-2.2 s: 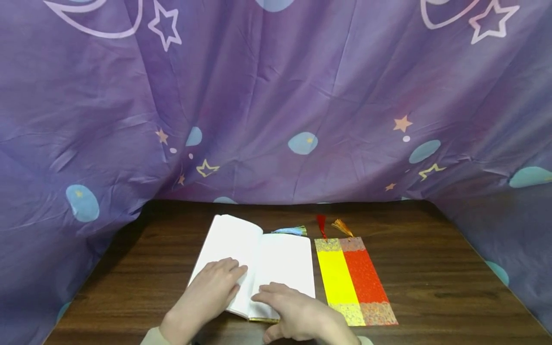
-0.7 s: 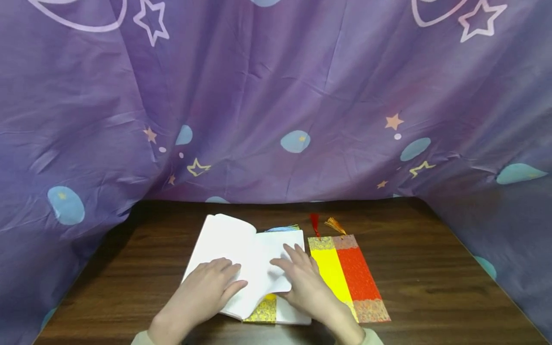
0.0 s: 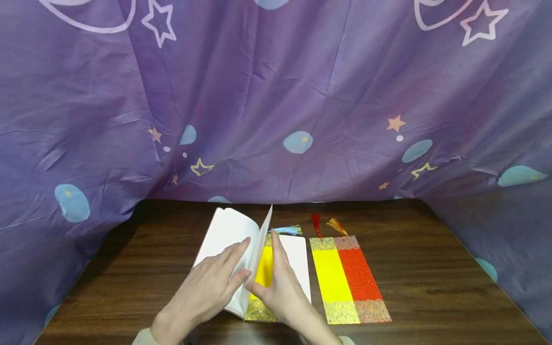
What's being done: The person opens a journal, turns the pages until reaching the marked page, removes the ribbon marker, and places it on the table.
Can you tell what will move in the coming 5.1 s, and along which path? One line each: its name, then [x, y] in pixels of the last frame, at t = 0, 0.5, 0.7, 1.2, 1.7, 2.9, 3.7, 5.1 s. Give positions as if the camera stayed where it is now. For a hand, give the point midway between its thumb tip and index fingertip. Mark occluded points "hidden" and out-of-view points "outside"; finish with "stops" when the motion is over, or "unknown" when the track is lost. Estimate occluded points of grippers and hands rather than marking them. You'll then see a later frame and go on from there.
yellow bookmark with green tassel: [264, 273] [264, 273] [264, 273] [264, 273] [264, 273] [263, 274] [295, 251] [396, 261]
left hand: [259, 253] [258, 258] [255, 262] [246, 269] stops
right hand: [269, 252] [249, 265] [243, 275] [239, 295] [269, 267] [284, 261] [309, 233] [402, 246]

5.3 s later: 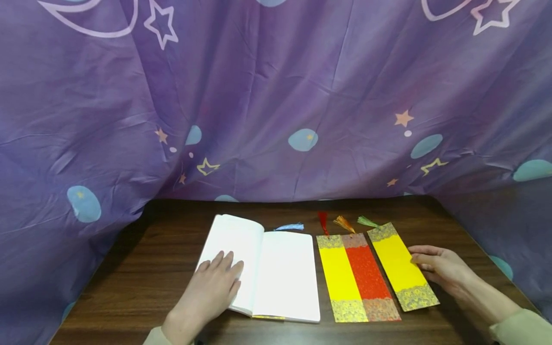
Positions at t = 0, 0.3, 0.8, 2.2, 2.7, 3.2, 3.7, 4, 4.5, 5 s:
right hand: [410, 252] [412, 259] [411, 259] [321, 245] [294, 291] [297, 297] [296, 274] [287, 248] [274, 243] [249, 267]

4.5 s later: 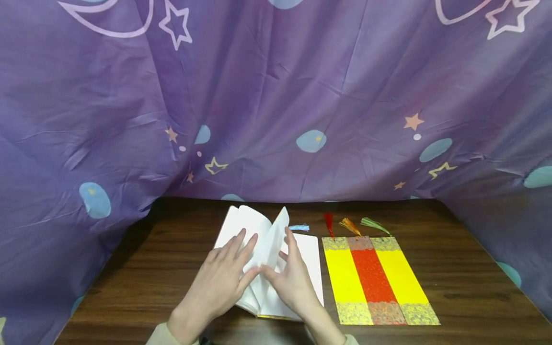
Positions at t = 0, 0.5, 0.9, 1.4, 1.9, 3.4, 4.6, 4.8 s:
left hand: [267, 249] [269, 260] [265, 267] [261, 272] [262, 273] [256, 265] [243, 251] [242, 245]
right hand: [281, 244] [255, 267] [255, 278] [271, 290] [296, 298] [293, 245] [260, 266] [255, 272]

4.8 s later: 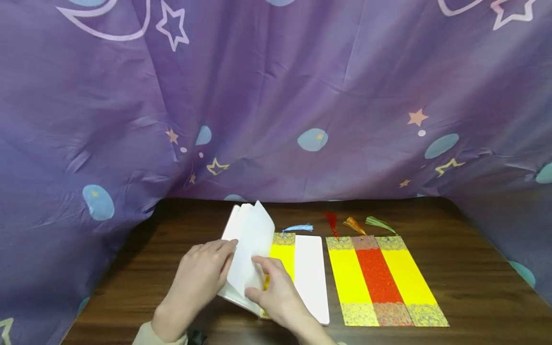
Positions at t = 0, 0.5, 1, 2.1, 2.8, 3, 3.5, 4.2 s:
yellow bookmark with blue tassel: [282, 264] [282, 264] [282, 264] [279, 276] [278, 275] [277, 276] [284, 272] [339, 251]
left hand: [243, 246] [256, 255] [254, 265] stops
right hand: [257, 272] [250, 280] [267, 270] [302, 249] [300, 250] [296, 253] [302, 249] [353, 230]

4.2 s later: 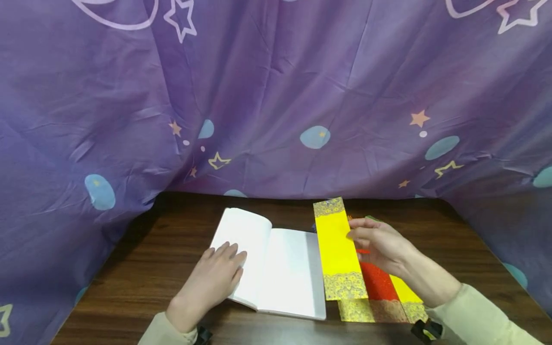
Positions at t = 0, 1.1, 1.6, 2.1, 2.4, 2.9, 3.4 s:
yellow bookmark with blue tassel: [338, 248] [419, 233] [430, 255] [439, 273] [438, 276] [438, 278] hidden
right hand: [352, 228] [430, 217] unknown

